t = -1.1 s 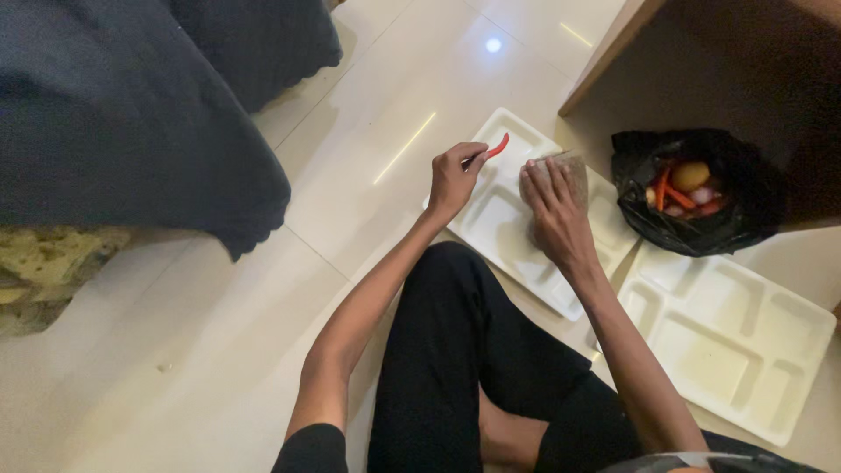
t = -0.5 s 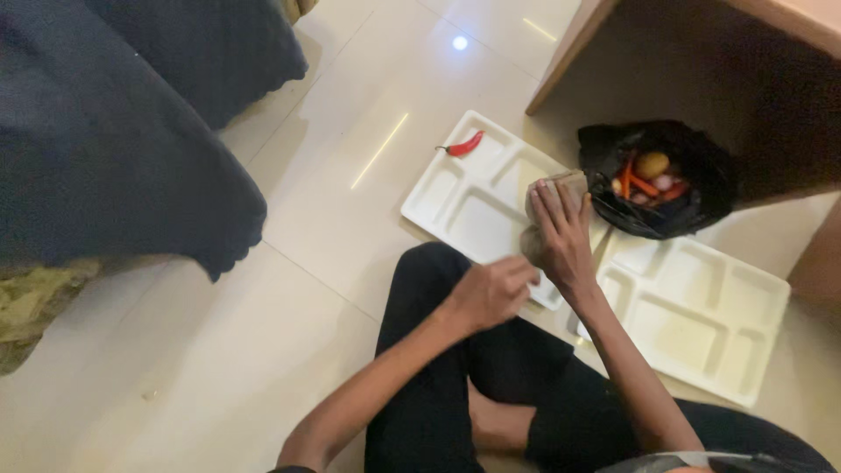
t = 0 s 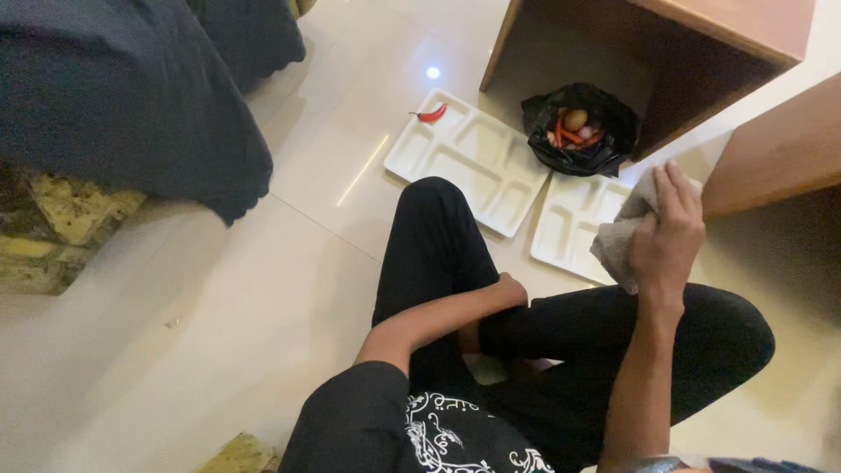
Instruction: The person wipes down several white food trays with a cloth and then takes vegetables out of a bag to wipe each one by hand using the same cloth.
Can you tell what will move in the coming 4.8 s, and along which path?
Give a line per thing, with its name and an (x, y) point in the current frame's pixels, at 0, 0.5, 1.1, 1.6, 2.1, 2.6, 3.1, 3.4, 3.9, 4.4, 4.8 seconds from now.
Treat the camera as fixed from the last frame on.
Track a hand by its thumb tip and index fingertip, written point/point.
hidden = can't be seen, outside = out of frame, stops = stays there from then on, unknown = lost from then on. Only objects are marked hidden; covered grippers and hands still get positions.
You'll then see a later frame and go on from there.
grey cloth: (631, 226) (589, 240) (575, 252) (566, 238) (564, 238) (560, 244) (552, 235) (533, 231) (530, 219) (530, 219) (509, 226)
long orange-red chili pepper: (559, 131) (559, 131) (559, 131) (603, 123) (648, 115) (568, 188) (523, 207) (540, 208) (569, 198) (556, 206) (560, 210)
left hand: (527, 305)/(516, 303) (529, 292)/(524, 309) (533, 254)/(526, 250) (524, 133)/(521, 128) (520, 142)/(522, 136) (482, 195)/(488, 193) (488, 222)/(489, 205) (507, 224)/(504, 212) (505, 213)/(519, 206) (491, 206)/(515, 206) (489, 205)/(516, 214)
right hand: (661, 207)/(658, 162) (616, 218)/(613, 181) (591, 246)/(590, 213) (558, 248)/(576, 213) (563, 241)/(576, 212) (561, 240)/(592, 217) (548, 242)/(572, 207) (528, 245)/(518, 214) (522, 245)/(518, 214) (530, 247)/(523, 213) (508, 255)/(506, 220)

